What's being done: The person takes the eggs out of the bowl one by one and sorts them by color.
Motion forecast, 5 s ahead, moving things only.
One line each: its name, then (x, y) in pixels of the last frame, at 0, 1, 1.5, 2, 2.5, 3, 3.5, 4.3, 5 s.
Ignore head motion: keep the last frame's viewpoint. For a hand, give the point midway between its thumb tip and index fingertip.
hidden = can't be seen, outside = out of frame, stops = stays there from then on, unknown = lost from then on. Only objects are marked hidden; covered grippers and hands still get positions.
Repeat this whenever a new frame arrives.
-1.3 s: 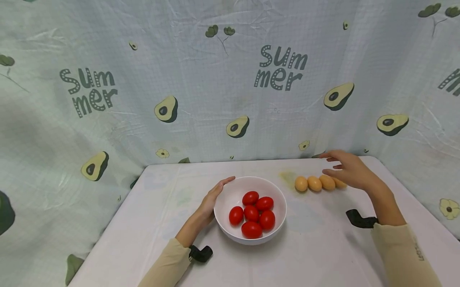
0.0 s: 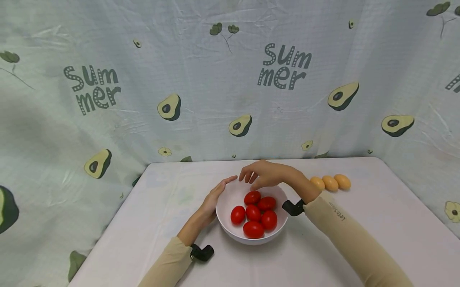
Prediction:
red egg: (252, 198) (247, 200) (248, 197) (249, 190) (253, 184) (271, 177) (296, 176) (314, 191) (314, 199)
right hand: (243, 186) (242, 203) (242, 197) (242, 191) (247, 188) (265, 181) (288, 177) (308, 192) (308, 200)

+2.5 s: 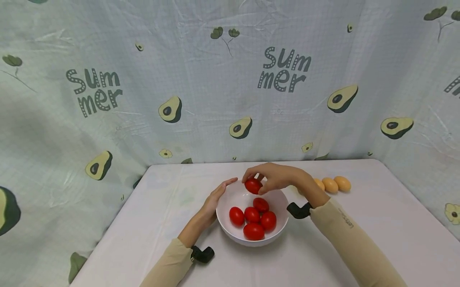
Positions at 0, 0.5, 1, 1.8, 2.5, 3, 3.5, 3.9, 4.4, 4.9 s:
red egg: (254, 186) (272, 179) (296, 177) (315, 193) (315, 201) stops
right hand: (248, 190) (265, 182) (289, 179) (308, 194) (308, 202) (309, 204) (309, 204) (310, 200) (306, 192) (289, 184)

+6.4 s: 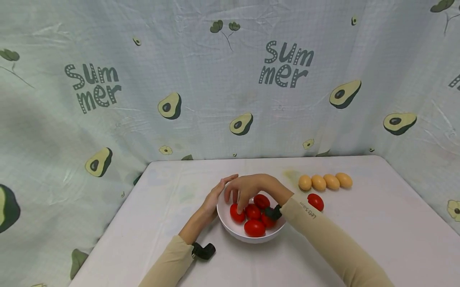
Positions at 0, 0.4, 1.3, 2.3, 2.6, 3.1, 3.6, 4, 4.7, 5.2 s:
red egg: (237, 213) (238, 212) (241, 199) (270, 183) (285, 181) (307, 179) (327, 183) (334, 190) (333, 201) (333, 200)
right hand: (230, 208) (232, 214) (236, 199) (265, 183) (280, 182) (301, 180) (320, 183) (327, 188) (328, 199) (327, 199)

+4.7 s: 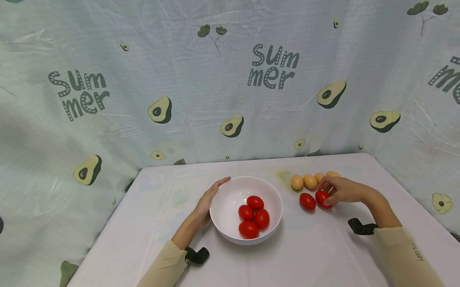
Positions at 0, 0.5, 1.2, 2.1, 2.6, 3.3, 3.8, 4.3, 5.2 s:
red egg: (255, 203) (255, 203) (255, 203) (255, 203) (255, 203) (255, 203) (255, 203) (255, 203) (245, 202)
right hand: (318, 198) (318, 198) (320, 195) (312, 181) (304, 177) (256, 181) (239, 191) (243, 201) (237, 207)

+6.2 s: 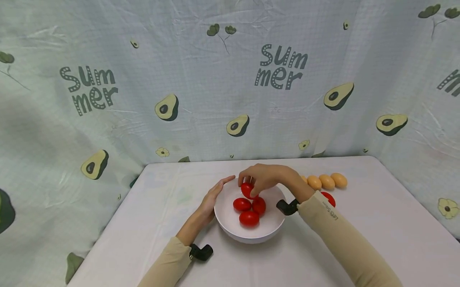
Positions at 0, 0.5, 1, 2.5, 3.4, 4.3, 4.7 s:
red egg: (249, 191) (258, 187) (273, 182) (339, 187) (343, 198) stops
right hand: (243, 193) (251, 191) (267, 184) (332, 186) (335, 195) stops

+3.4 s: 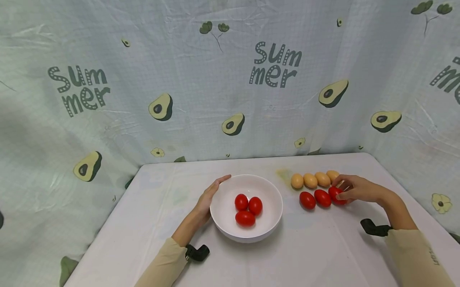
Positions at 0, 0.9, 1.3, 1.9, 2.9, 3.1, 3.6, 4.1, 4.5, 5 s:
right hand: (331, 193) (330, 194) (330, 192) (327, 182) (264, 182) (248, 185) (232, 199) (232, 207) (233, 207) (231, 200)

